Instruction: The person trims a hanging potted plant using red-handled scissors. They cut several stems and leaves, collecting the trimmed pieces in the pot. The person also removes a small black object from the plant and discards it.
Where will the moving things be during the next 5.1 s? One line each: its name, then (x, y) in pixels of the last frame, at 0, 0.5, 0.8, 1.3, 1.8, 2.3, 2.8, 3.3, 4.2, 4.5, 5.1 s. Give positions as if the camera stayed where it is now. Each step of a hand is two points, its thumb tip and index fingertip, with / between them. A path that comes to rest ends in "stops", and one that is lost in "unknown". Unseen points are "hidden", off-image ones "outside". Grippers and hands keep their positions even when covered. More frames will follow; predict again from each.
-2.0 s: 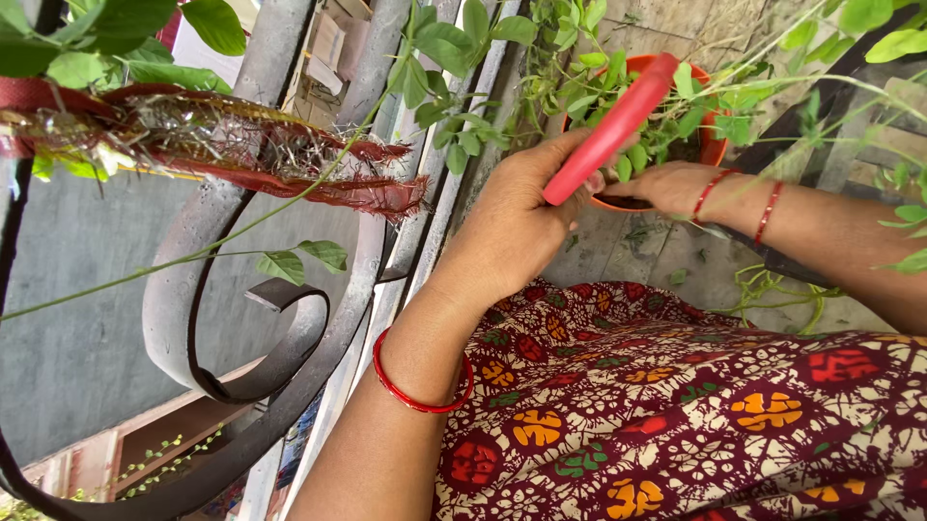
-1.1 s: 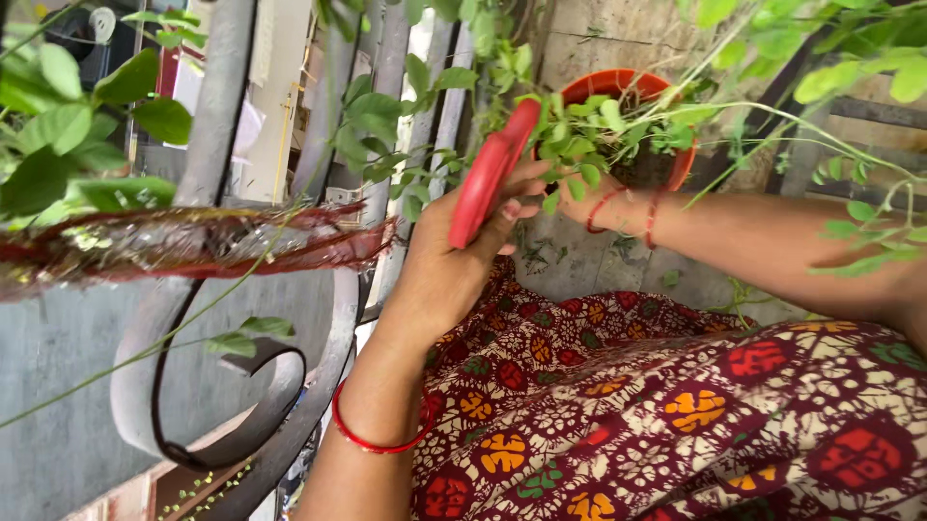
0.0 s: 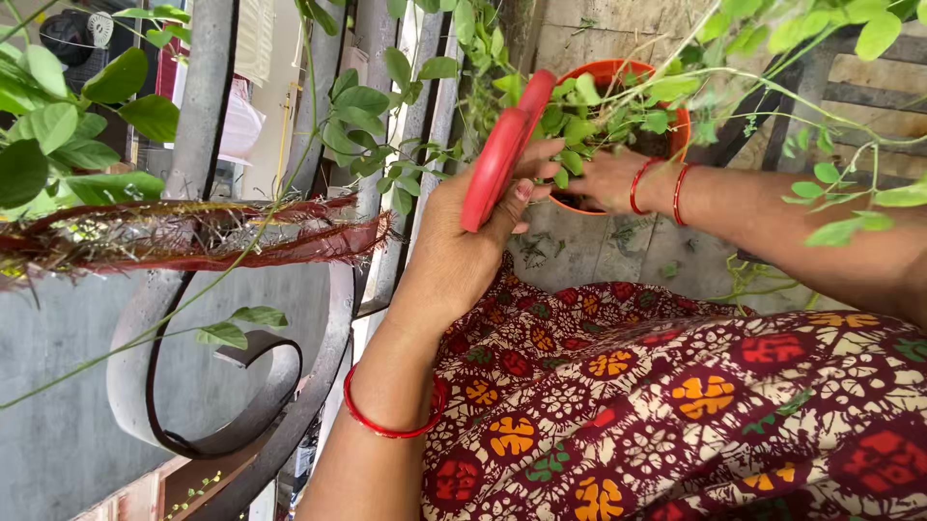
red-handled scissors: (504, 168) (520, 176) (520, 183) (511, 173) (516, 169) (524, 175) (525, 170) (519, 176) (546, 152) (573, 136) (525, 165)
clump of dark dry plant debris: hidden hidden hidden hidden hidden hidden hidden hidden (680, 148) outside outside
left hand: (530, 193)/(541, 131) (538, 206)/(557, 149) (535, 206)/(557, 150) (534, 205)/(549, 144) (536, 198)/(564, 152) (540, 204)/(564, 151) (543, 199)/(566, 154) (535, 212)/(564, 155) (556, 181)/(578, 135) (598, 164)/(612, 128) (593, 180)/(609, 142)
right hand: (594, 187)/(565, 179) (623, 192)/(628, 158) (608, 168)/(588, 115) (625, 199)/(616, 171) (624, 162)/(582, 132) (614, 200)/(571, 183) (636, 169)/(619, 160) (615, 163)/(600, 148) (658, 165)/(664, 147) (888, 311)/(882, 291) outside

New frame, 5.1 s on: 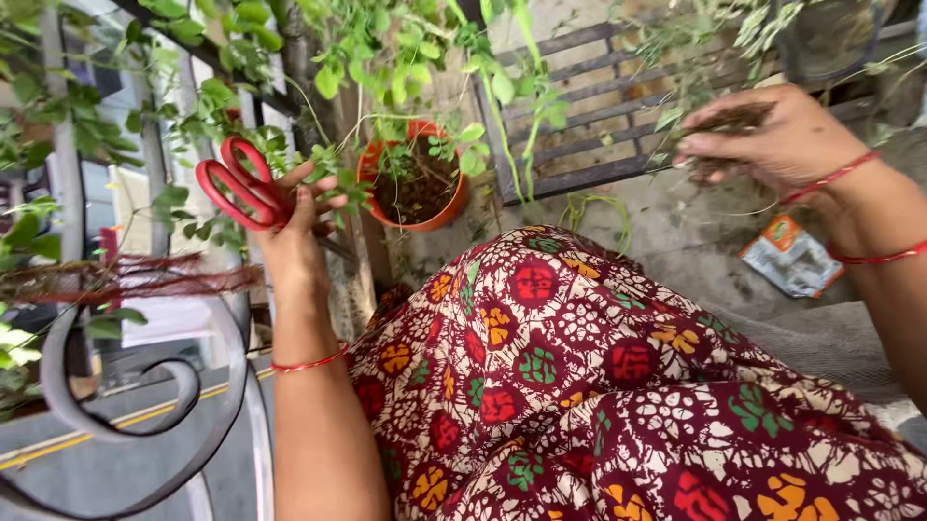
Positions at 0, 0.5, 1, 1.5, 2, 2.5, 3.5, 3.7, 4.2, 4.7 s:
red-handled scissors: (264, 203) (256, 235) (277, 226) (357, 178) (290, 187) (331, 178) (328, 183) stops
leafy green vine: (398, 80) (398, 80) (398, 80) (367, 75) (395, 63) (424, 68) (402, 52) stops
left hand: (307, 193)/(307, 173) (293, 226)/(290, 206) (292, 206)/(302, 186) (361, 201)/(352, 177) (305, 214)/(285, 182) (335, 199)/(328, 176) (332, 207)/(329, 191) stops
right hand: (693, 146)/(682, 138) (620, 191)/(636, 179) (625, 227)/(633, 218) (325, 241)/(278, 168) (380, 130)/(371, 129) (444, 129)/(435, 125) (379, 123)/(382, 107) (373, 108)/(381, 101) (366, 121)/(369, 133) (382, 102)/(390, 114)

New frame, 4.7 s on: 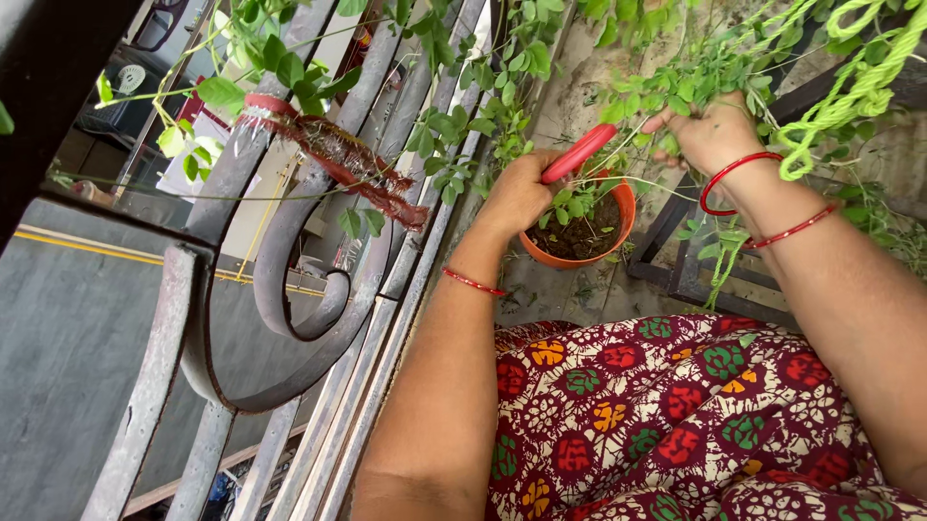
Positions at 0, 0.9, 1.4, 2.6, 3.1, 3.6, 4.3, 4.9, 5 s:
red-handled scissors: (572, 159) (589, 131) (632, 105) (563, 125) (577, 137) (495, 111) (486, 157) (429, 156) (428, 163)
leafy green vine: (681, 90) (692, 108) (721, 90) (604, 149) (623, 149) (595, 123) (564, 145) (502, 168) (494, 183)
left hand: (567, 184)/(568, 165) (601, 149)/(607, 138) (630, 134)/(626, 106) (569, 151)/(570, 124) (577, 159)/(580, 135) (525, 126)/(520, 107) (515, 172)/(510, 134) (447, 169)/(456, 153) (448, 169)/(454, 154)
right hand: (670, 125)/(664, 139) (719, 147)/(696, 137) (796, 94)/(798, 92) (624, 200)/(633, 191) (645, 111)/(654, 115) (735, 88)/(736, 57) (723, 5)/outside (664, 104)/(666, 94) (614, 147)/(614, 132)

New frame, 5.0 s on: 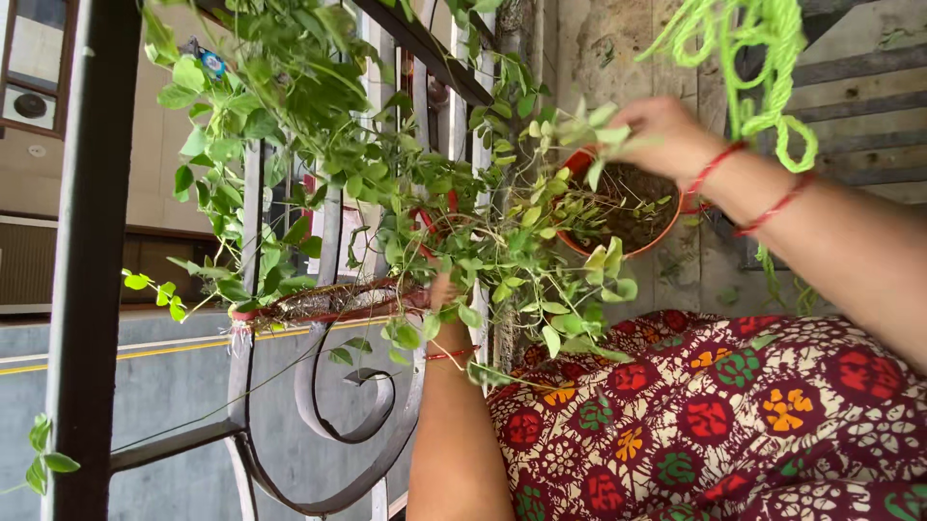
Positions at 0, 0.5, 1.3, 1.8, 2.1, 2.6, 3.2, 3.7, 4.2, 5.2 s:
red-handled scissors: (440, 227) (427, 228) (411, 236) (416, 243) (419, 251) (427, 248) (425, 243) (429, 243) (435, 235) (514, 205)
leafy green vine: (507, 224) (510, 228) (467, 225) (462, 266) (475, 276) (484, 277) (497, 237) (514, 175) (507, 164) (565, 151)
left hand: (458, 230)/(463, 205) (460, 239)/(460, 217) (457, 249)/(457, 229) (443, 247)/(440, 225) (446, 245)/(443, 222) (456, 260)/(454, 236) (461, 244)/(455, 226) (465, 228)/(460, 215) (466, 224)/(458, 212) (540, 210)/(518, 169)
right hand: (613, 151)/(608, 134) (585, 175)/(583, 164) (618, 124)/(614, 107) (553, 255)/(541, 254) (534, 227)/(524, 211) (542, 223)/(530, 204) (556, 193)/(543, 184) (549, 117)/(537, 125) (564, 146)/(558, 118) (557, 152)/(554, 123)

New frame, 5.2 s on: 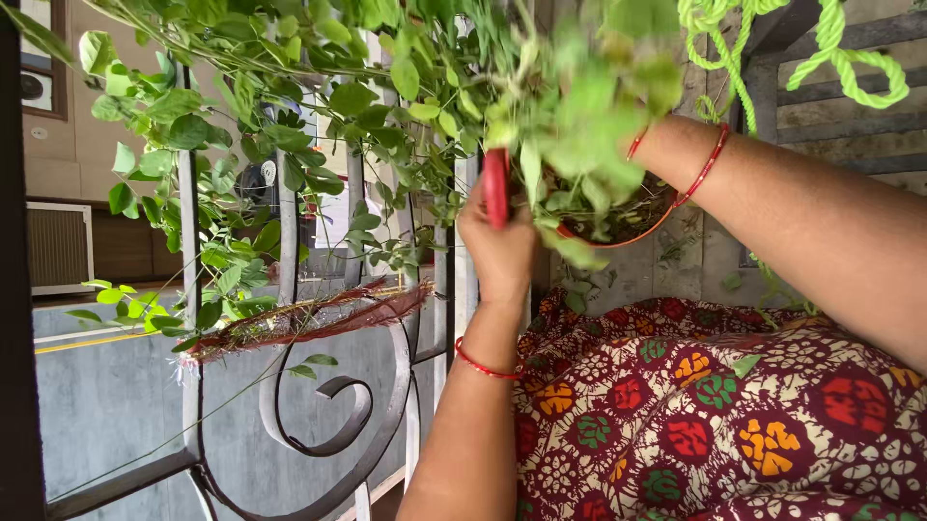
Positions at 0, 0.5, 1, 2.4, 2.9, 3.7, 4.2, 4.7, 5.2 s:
red-handled scissors: (497, 195) (512, 175) (509, 209) (451, 215) (449, 210) (495, 216) (473, 230) (485, 239) (475, 228)
leafy green vine: (558, 123) (536, 162) (549, 163) (506, 195) (462, 185) (440, 195) (453, 134) (450, 170) (502, 113)
left hand: (527, 198)/(498, 154) (528, 181)/(502, 161) (524, 209)/(520, 187) (486, 224)/(477, 191) (479, 211)/(458, 176) (531, 245)/(489, 179) (507, 231)/(458, 178) (513, 258)/(519, 192) (506, 223)/(443, 175)
right hand: (553, 120)/(549, 86) (571, 169)/(565, 144) (570, 126)/(543, 121) (546, 176)/(533, 148) (555, 204)/(495, 175) (558, 204)/(497, 195) (542, 170)/(546, 162) (540, 156)/(540, 122) (602, 34)/(610, 33)

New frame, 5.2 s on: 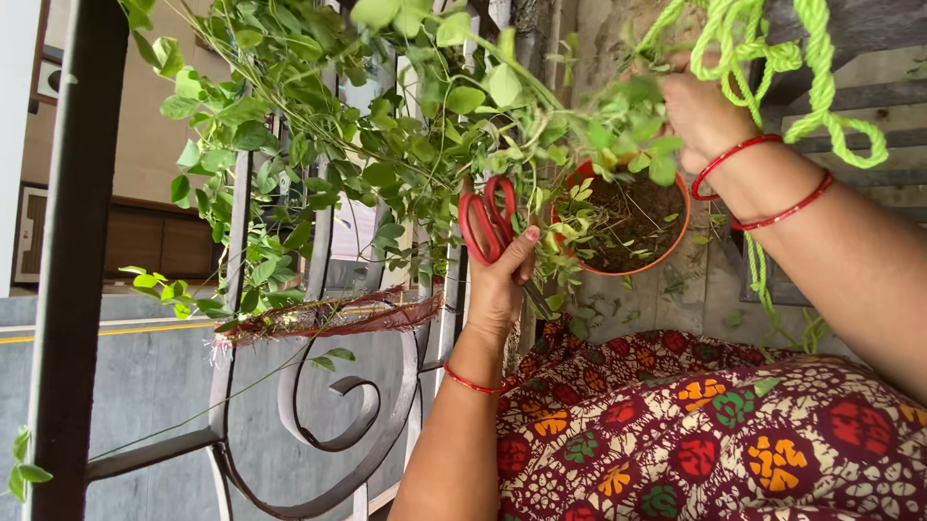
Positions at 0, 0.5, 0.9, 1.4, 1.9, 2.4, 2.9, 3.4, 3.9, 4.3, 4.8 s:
red-handled scissors: (501, 239) (489, 240) (474, 256) (492, 249) (477, 253) (488, 243) (499, 245) (602, 276) (565, 235) (543, 214) (505, 307)
leafy green vine: (536, 137) (532, 155) (466, 173) (483, 166) (476, 173) (474, 181) (579, 214) (629, 226) (615, 173) (632, 157) (582, 213)
left hand: (533, 235)/(475, 189) (516, 257)/(479, 211) (489, 236)/(504, 229) (499, 247)/(482, 222) (495, 248)/(500, 228) (502, 237)/(499, 217) (502, 258)/(490, 232) (608, 258)/(576, 232) (591, 246)/(573, 234) (566, 213)/(561, 210) (497, 326)/(488, 309)
right hand: (632, 78)/(637, 78) (605, 59)/(591, 82) (579, 125)/(606, 103) (542, 149)/(548, 131) (570, 139)/(559, 137) (566, 133)/(559, 141) (573, 136)/(581, 140) (613, 136)/(606, 139) (642, 113)/(624, 102) (808, 103)/(813, 84) (637, 278)/(620, 264)

